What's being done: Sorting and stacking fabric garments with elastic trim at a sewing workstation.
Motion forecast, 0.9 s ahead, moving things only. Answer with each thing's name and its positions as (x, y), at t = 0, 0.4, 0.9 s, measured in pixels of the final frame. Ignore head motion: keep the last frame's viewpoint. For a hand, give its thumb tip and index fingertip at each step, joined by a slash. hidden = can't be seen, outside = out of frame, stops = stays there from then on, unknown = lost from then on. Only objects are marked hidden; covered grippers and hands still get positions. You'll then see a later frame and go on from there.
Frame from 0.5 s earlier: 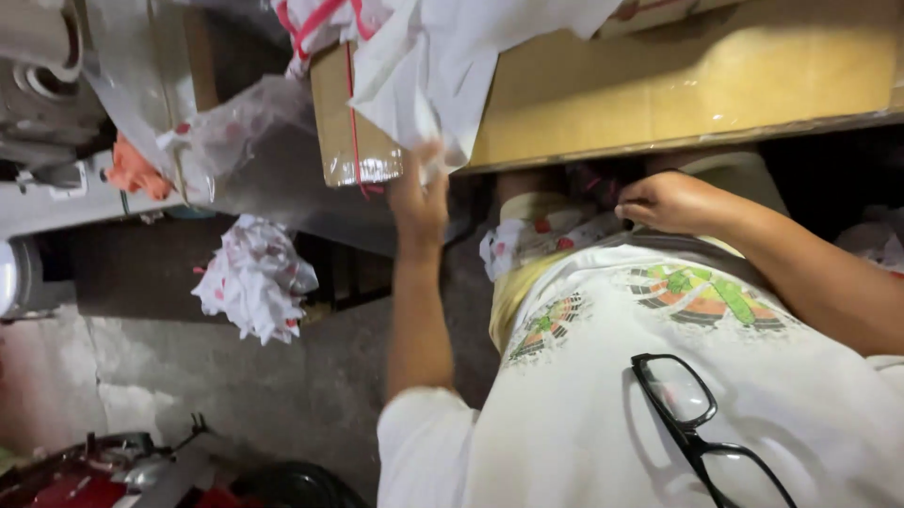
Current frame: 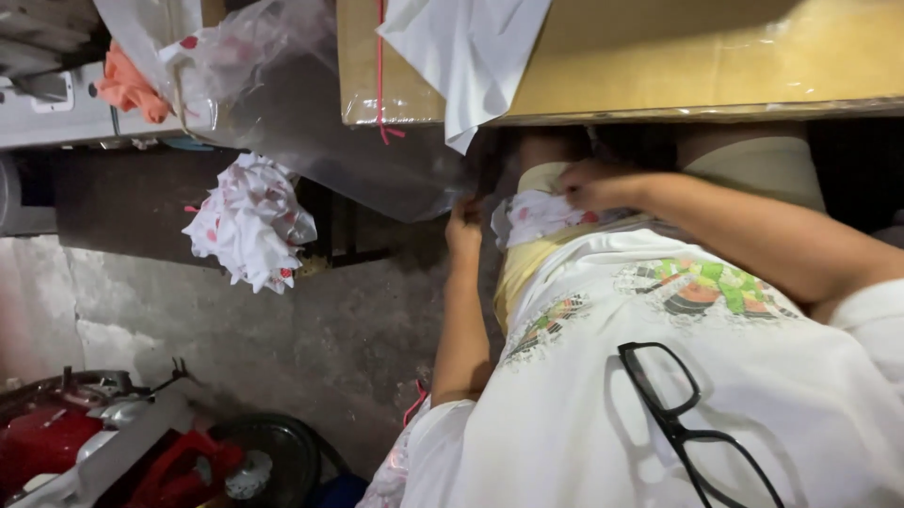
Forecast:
left hand: (472, 210)/(469, 197) (501, 203)/(493, 184) (482, 197)/(461, 189)
right hand: (566, 199)/(563, 201) (598, 190)/(594, 186) (547, 227)/(536, 211)

